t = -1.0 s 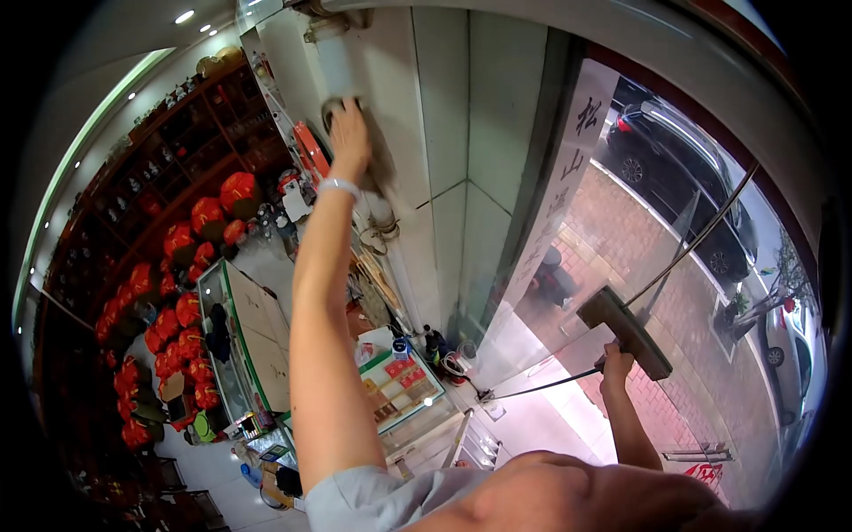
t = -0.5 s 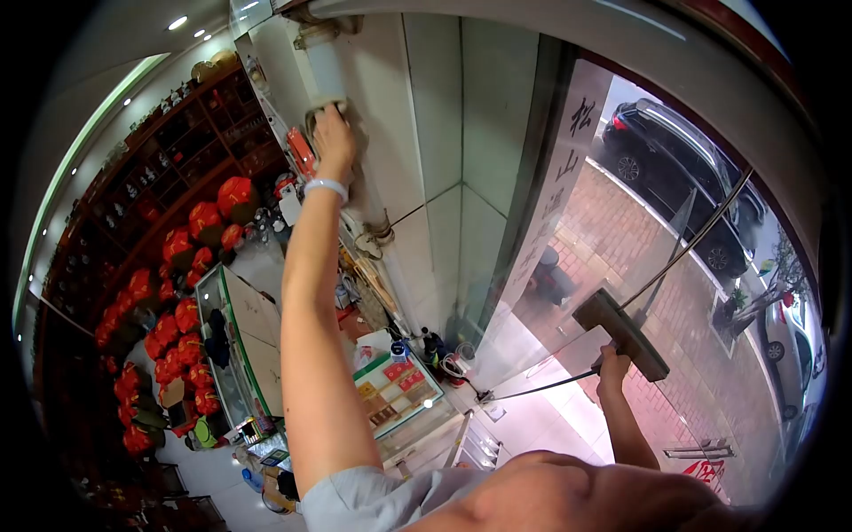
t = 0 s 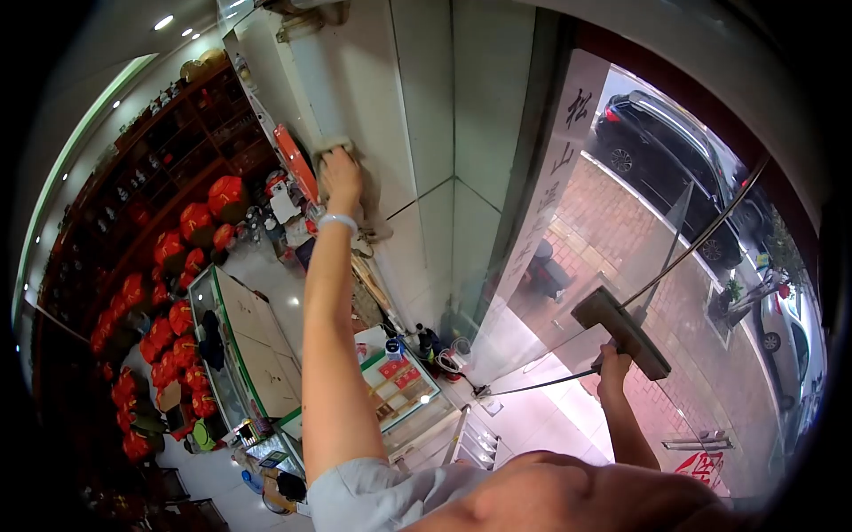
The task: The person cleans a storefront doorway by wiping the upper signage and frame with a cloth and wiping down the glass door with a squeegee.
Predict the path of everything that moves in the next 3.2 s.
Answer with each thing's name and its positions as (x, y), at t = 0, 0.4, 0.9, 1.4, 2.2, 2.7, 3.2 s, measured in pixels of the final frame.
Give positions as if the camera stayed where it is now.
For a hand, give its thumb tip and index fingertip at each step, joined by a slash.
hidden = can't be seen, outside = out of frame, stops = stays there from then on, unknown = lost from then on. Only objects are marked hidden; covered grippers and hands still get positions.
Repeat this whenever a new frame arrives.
beige cleaning cloth: (338, 154) (297, 56) (328, 175) (338, 222) (370, 238) (396, 59) hidden
left hand: (347, 154)/(337, 148) (303, 84)/(300, 69) (339, 194)/(337, 188) (332, 222)/(332, 212) (363, 231)/(362, 222) (375, 19)/(366, 24) unknown

